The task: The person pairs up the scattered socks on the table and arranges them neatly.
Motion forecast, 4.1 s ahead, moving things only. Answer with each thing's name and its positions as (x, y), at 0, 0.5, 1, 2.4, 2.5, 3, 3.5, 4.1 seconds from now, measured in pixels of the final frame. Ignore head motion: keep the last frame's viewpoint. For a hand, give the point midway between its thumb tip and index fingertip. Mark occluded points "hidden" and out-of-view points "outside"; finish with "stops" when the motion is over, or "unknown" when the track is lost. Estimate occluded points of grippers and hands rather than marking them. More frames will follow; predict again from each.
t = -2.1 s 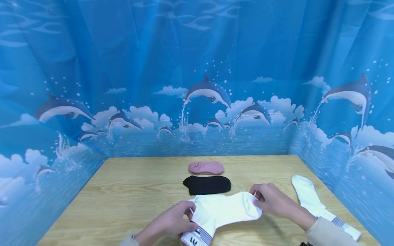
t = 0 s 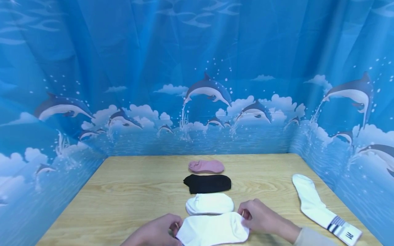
left hand: (181, 241) (180, 240) (179, 240) (179, 244) (179, 244) (178, 244) (179, 244) (188, 225)
right hand: (240, 222) (239, 224) (239, 224) (239, 225) (239, 225) (239, 225) (239, 225) (244, 211)

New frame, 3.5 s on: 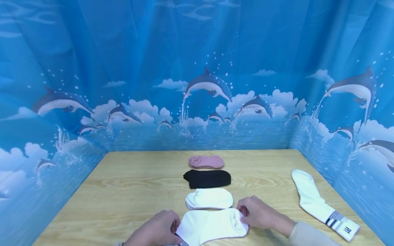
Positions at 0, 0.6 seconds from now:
left hand: (179, 238) (188, 220)
right hand: (239, 220) (243, 207)

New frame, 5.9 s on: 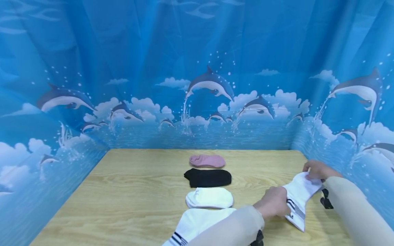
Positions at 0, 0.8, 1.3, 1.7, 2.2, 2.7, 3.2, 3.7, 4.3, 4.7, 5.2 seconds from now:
white crew sock with black stripes: (291, 192) (276, 186) (266, 185) (256, 184) (243, 183) (228, 186) (219, 190) (214, 195) (210, 203) (208, 208) (207, 213)

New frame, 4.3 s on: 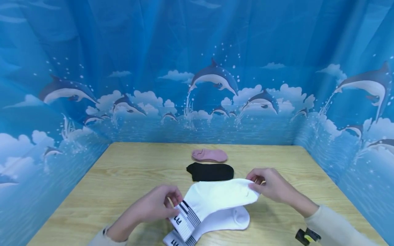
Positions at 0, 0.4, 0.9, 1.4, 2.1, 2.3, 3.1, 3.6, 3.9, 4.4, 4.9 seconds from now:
white crew sock with black stripes: (213, 197) (211, 202) (210, 207) (209, 210) (208, 213) (208, 214) stops
left hand: (179, 210) (177, 216) (175, 221) (174, 223) (174, 227) (174, 228) (173, 229) (173, 229) (174, 229) (182, 222) unknown
right hand: (247, 185) (245, 189) (243, 194) (242, 198) (242, 202) (241, 203) (241, 205) (241, 207) (240, 207) (238, 200) unknown

